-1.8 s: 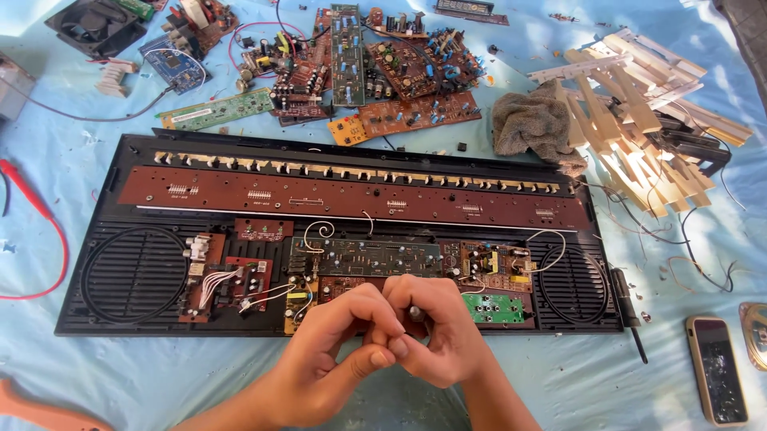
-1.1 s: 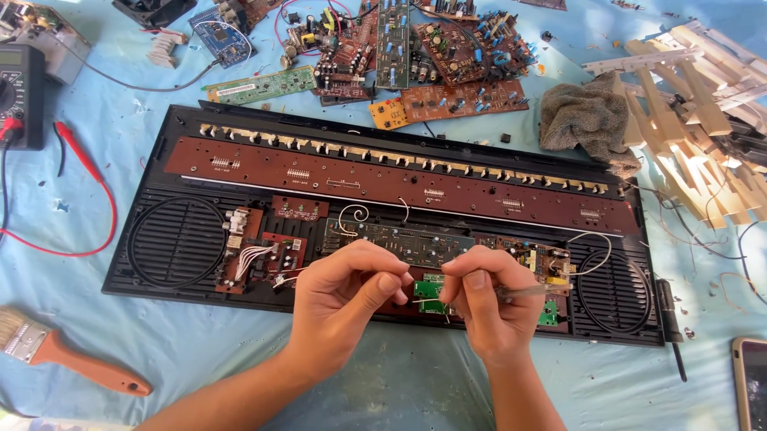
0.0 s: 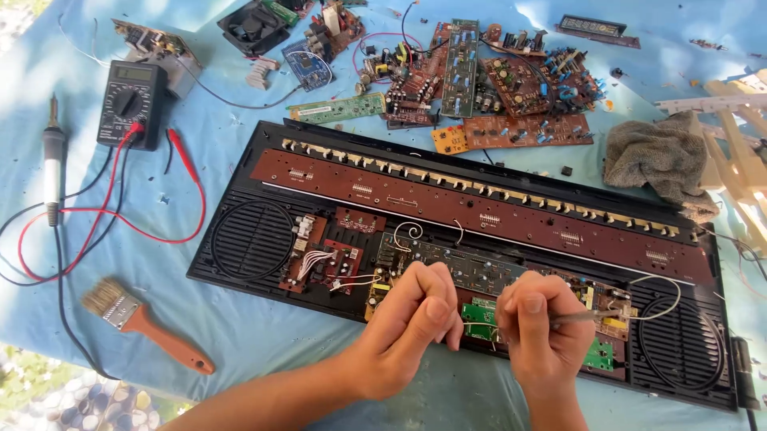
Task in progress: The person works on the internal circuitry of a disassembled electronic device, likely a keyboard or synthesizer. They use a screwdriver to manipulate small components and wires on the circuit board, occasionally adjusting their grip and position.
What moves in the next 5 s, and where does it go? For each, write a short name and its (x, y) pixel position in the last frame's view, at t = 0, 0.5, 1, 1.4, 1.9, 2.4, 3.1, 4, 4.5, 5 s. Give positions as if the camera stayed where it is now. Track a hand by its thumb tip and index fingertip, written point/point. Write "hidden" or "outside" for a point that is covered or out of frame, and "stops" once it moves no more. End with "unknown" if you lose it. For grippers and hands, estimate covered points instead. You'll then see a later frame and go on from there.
clear-handled tester screwdriver: (561, 318) (547, 331) (547, 339) (543, 336) (545, 332) (561, 340) (574, 331) (538, 339) (531, 327) (530, 324)
left hand: (435, 302)/(438, 320) (451, 312)/(451, 346) (445, 311)/(490, 310) (457, 342)/(493, 287) (430, 305)/(497, 290) (405, 273)/(502, 300) (461, 356)/(489, 312) (476, 332)/(459, 272) (478, 329)/(472, 271) (480, 335)/(483, 292)
right hand: (531, 294)/(512, 313) (515, 308)/(486, 313) (502, 317)/(489, 297) (498, 296)/(489, 279) (494, 296)/(489, 281) (521, 304)/(496, 284) (514, 309)/(494, 295) (485, 316)/(474, 311) (482, 309)/(471, 308) (480, 316)/(480, 328)

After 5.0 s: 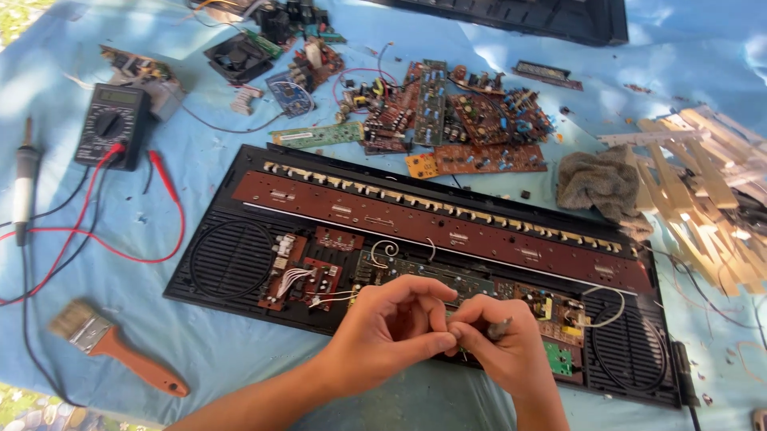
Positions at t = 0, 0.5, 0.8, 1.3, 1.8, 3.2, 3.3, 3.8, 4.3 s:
left hand: (452, 338)/(454, 299) (451, 334)/(459, 300) (445, 322)/(461, 289) (442, 320)/(457, 297) (446, 328)/(453, 299) (446, 323)/(449, 307) (446, 322)/(450, 307) (446, 325)/(451, 317) (446, 324)/(448, 313)

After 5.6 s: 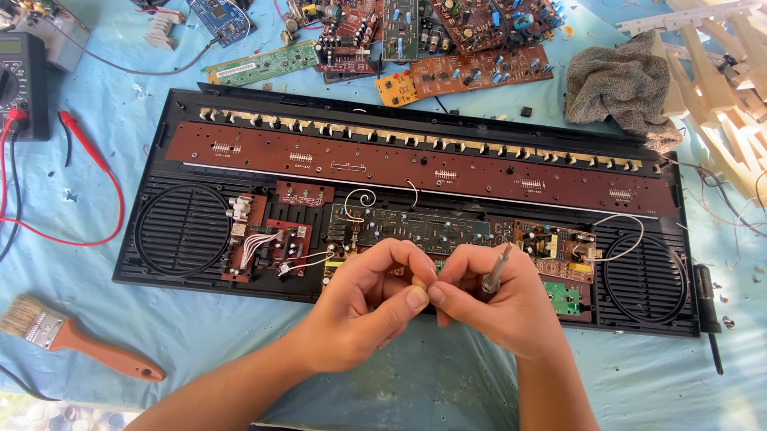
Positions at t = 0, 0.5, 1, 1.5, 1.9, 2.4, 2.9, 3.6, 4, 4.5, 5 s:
clear-handled tester screwdriver: (494, 277) (491, 281) (493, 279) (501, 276) (507, 281) (505, 313) (499, 325) (493, 325) (491, 324) (490, 323) (496, 291)
left hand: (421, 292)/(424, 285) (423, 289)/(428, 282) (410, 283)/(397, 276) (400, 271)/(411, 240) (409, 291)/(421, 253) (437, 346)/(442, 300) (446, 360)/(454, 313) (446, 358)/(459, 303) (440, 360)/(457, 302) (431, 353)/(458, 303) (382, 319)/(425, 304)
right hand: (431, 288)/(443, 300) (432, 283)/(443, 294) (426, 291)/(438, 305) (436, 284)/(444, 300) (450, 293)/(442, 301) (454, 343)/(458, 345) (452, 356)/(458, 360) (450, 357)/(464, 358) (446, 357)/(447, 355) (444, 357)/(460, 356) (439, 297)/(433, 308)

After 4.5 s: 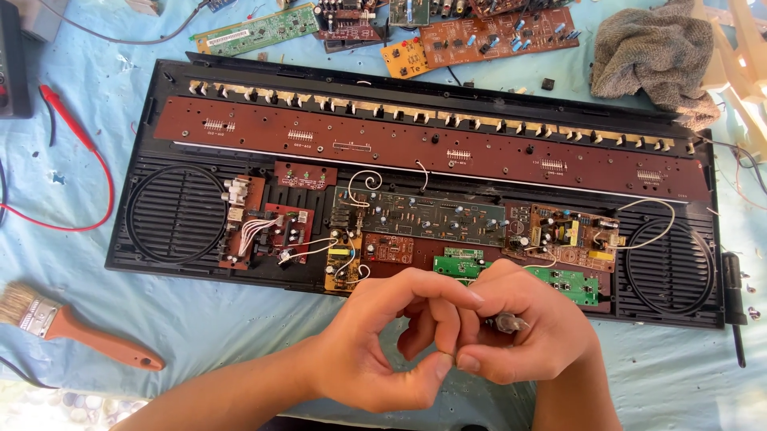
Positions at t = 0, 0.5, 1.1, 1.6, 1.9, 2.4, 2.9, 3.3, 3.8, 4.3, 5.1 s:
clear-handled tester screwdriver: (508, 322) (516, 288) (536, 289) (528, 301) (513, 294) (525, 295) (495, 336) (492, 340) (490, 340) (490, 339) (617, 262)
left hand: (443, 355)/(476, 303) (393, 325)/(439, 304) (389, 310)/(430, 298) (425, 295)/(447, 280) (450, 308)/(450, 300) (466, 333)/(472, 330) (477, 391)/(488, 376) (481, 399)/(487, 388) (485, 403)/(490, 390) (483, 405)/(493, 387) (458, 403)/(480, 400)
right hand: (458, 359)/(474, 355) (453, 294)/(446, 304) (475, 277)/(456, 289) (461, 291)/(453, 302) (448, 296)/(467, 314) (472, 328)/(465, 279) (495, 387)/(463, 331) (490, 388)/(462, 334) (493, 393)/(461, 334) (491, 398)/(462, 338) (646, 254)/(591, 277)

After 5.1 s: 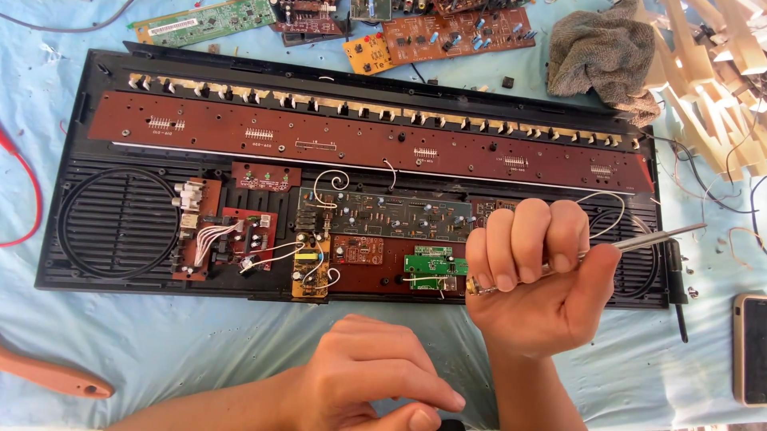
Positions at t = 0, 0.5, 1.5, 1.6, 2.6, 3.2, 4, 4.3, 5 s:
clear-handled tester screwdriver: (581, 257) (593, 263) (534, 270) (527, 271) (481, 289) (544, 258) (515, 265) (471, 259) (476, 286)
left hand: (434, 409)/(456, 402) (429, 398)/(451, 391) (404, 294)/(419, 283) (403, 292)/(416, 284) (379, 257)/(357, 277) (404, 278)/(415, 261) (389, 271)/(407, 252) (378, 248)/(390, 249) (363, 239)/(366, 239)
right hand: (608, 249)/(557, 273) (612, 259)/(561, 278) (442, 301)/(498, 276) (438, 301)/(491, 277) (406, 277)/(445, 284) (482, 258)/(516, 263) (446, 260)/(487, 260) (413, 256)/(447, 249) (425, 266)/(432, 208)

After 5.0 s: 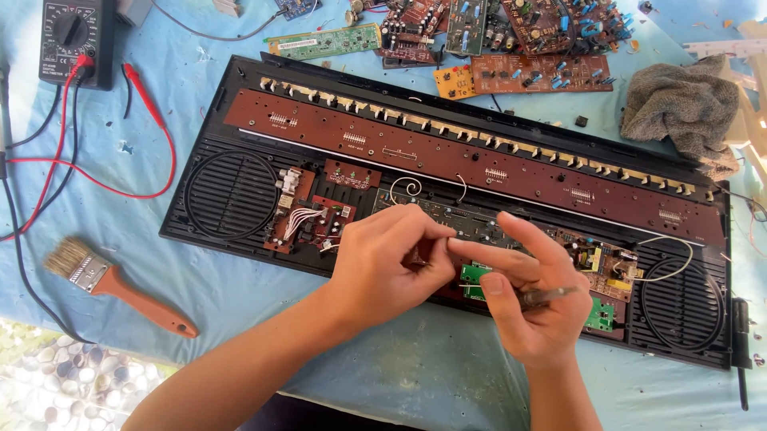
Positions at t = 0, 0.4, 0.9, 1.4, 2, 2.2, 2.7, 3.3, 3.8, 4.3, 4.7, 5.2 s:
clear-handled tester screwdriver: (539, 297) (611, 285) (624, 280) (621, 278) (580, 285) (573, 283) (522, 285) (512, 282) (513, 278) (570, 269) (540, 270) (523, 282)
left hand: (440, 238)/(444, 239) (469, 253)/(483, 240) (449, 246)/(443, 291) (430, 249)/(412, 279) (288, 223)/(391, 256) (291, 222)/(392, 258) (294, 231)/(387, 260) (356, 365)/(403, 306) (387, 381)/(421, 324) (440, 252)/(427, 235) (451, 260)/(449, 227) (461, 260)/(466, 224)
right hand: (493, 272)/(507, 221) (637, 280)/(608, 209) (666, 305)/(622, 239) (659, 303)/(616, 237) (587, 293)/(561, 253) (573, 288)/(547, 261) (476, 262)/(465, 257) (477, 264)/(465, 261) (488, 265)/(482, 267) (518, 254)/(504, 244) (485, 250)/(477, 233) (473, 260)/(463, 259)

